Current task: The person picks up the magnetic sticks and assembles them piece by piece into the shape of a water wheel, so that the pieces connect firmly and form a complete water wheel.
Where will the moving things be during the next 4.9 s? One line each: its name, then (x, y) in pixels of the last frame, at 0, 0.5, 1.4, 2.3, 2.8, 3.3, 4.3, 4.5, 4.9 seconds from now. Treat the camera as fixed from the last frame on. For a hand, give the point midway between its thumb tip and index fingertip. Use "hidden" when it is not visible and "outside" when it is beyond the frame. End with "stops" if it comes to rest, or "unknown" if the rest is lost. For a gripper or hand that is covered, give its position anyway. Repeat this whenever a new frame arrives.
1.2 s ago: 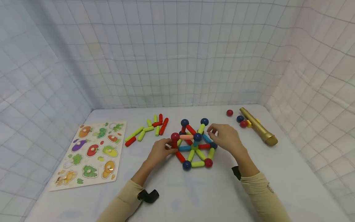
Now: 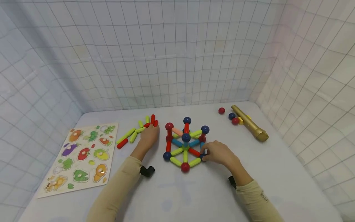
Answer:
red magnetic stick: hidden (167, 136) (177, 139) stops
lime green magnetic stick: (134, 137) (134, 137) hidden (167, 147) (168, 149) (168, 149) (169, 147) (168, 147) (168, 150)
red magnetic ball: (235, 121) (235, 121) (235, 121) (235, 121) (235, 121) (219, 124) (165, 134) (165, 137) (164, 142)
left hand: (152, 130) (161, 137) (133, 132) (161, 145) (166, 152) (166, 152) (167, 150) stops
right hand: (196, 158) (196, 158) (196, 157) (196, 157) (196, 157) (225, 121) (162, 136) (161, 139) (160, 143)

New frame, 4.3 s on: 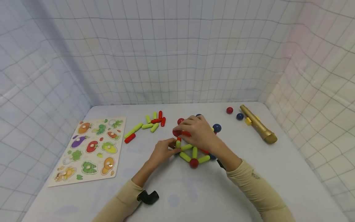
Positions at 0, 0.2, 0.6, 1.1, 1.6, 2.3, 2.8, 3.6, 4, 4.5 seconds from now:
red magnetic ball: (181, 121) (181, 121) (181, 121) (181, 121) (181, 121) (181, 121) (181, 121) (181, 121) (180, 126) (173, 135)
red magnetic stick: (190, 138) (190, 138) (190, 138) (190, 138) (190, 138) (190, 138) (190, 138) (190, 138) (188, 141) (190, 145)
lime green magnetic stick: (178, 144) (177, 145) (178, 147) (178, 151) (178, 151) (178, 151) (178, 151) (178, 151) (176, 152) (183, 161)
red magnetic ball: (176, 132) (176, 134) (175, 139) (177, 144) (177, 144) (177, 144) (177, 144) (177, 144) (175, 145) (183, 155)
red magnetic stick: (130, 138) (130, 138) (130, 138) (130, 138) (130, 138) (132, 137) (158, 136) (176, 136) (176, 136) (176, 145)
left hand: (175, 147) (175, 146) (174, 146) (172, 149) (165, 153) (127, 135) (151, 132) (170, 133) (168, 133) (166, 146)
right hand: (172, 134) (171, 136) (169, 140) (206, 152) (205, 158) (205, 157) (205, 157) (205, 158) (192, 166) (198, 163)

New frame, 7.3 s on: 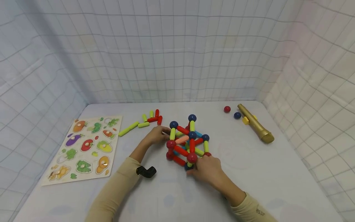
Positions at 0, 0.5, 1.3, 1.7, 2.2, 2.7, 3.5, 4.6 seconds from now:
red magnetic ball: (171, 145) (189, 153) (191, 153) (191, 153) (191, 153) (191, 153) (200, 150) hidden
red magnetic stick: (192, 146) (201, 139) (201, 137) (201, 137) (201, 137) (201, 137) (200, 132) hidden
red magnetic ball: (192, 158) (211, 146) (212, 143) (212, 143) (212, 143) (212, 143) (211, 133) (211, 149)
red magnetic stick: (181, 151) (200, 149) (202, 148) (202, 148) (202, 148) (202, 148) (206, 141) hidden
lime green magnetic stick: (172, 134) (179, 146) (180, 147) (180, 147) (180, 147) (180, 147) (188, 149) hidden
lime green magnetic stick: (144, 125) (144, 125) (145, 127) (161, 125) (172, 131) (172, 132) (171, 139) hidden
left hand: (164, 135) (161, 150) (141, 128) (155, 123) (165, 129) (166, 132) (160, 139) (160, 127)
right hand: (187, 173) (203, 158) (205, 156) (206, 156) (206, 156) (206, 155) (203, 146) (199, 129)

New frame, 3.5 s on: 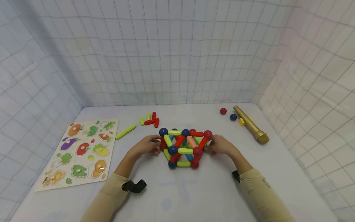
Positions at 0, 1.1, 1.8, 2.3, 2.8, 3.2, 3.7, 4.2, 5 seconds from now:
magnetic stick-and-ball wheel: (185, 147) (183, 141) stops
red magnetic ball: (208, 134) (207, 151) (206, 156) stops
lime green magnetic stick: (131, 129) (131, 129) (131, 129) (131, 129) (131, 129) (131, 129) (131, 129) (138, 129) (149, 129)
left hand: (157, 141) (157, 129) (159, 129) (126, 126) (125, 123) (165, 133) (189, 149) (140, 116) (146, 131)
right hand: (200, 147) (196, 131) stops

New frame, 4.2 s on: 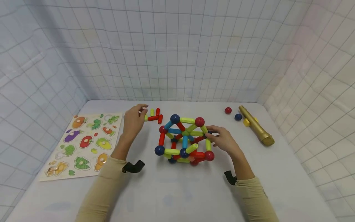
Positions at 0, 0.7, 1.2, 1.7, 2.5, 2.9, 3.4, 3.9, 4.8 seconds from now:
lime green magnetic stick: (142, 124) (153, 125) (178, 147) stops
blue magnetic ball: (238, 117) (238, 117) (238, 117) (238, 117) (231, 118) (207, 135) (199, 144) stops
red magnetic ball: (228, 110) (228, 110) (228, 110) (228, 110) (228, 110) (228, 110) (228, 110) (228, 110) (209, 109)
left hand: (145, 112) (150, 127) (174, 148) (155, 121) (160, 127) (160, 126) unknown

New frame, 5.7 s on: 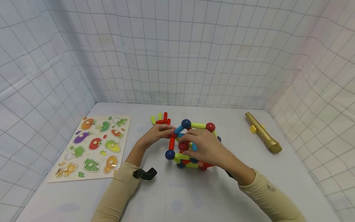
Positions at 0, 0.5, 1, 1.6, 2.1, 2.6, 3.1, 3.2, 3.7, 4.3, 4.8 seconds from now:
lime green magnetic stick: (153, 120) (153, 120) (153, 118) (149, 123) (168, 147) (177, 146) (176, 149) (176, 150) (176, 150) (176, 150) hidden
red magnetic stick: (161, 122) (161, 122) (161, 122) (161, 122) (161, 122) (161, 122) (161, 122) (161, 122) (165, 121) (173, 126) (203, 145)
left hand: (169, 130) (169, 130) (152, 117) (143, 124) (165, 148) (175, 148) (172, 146) (168, 137) (160, 121) (170, 129) (200, 149)
right hand: (176, 149) (185, 142) (213, 136) stops

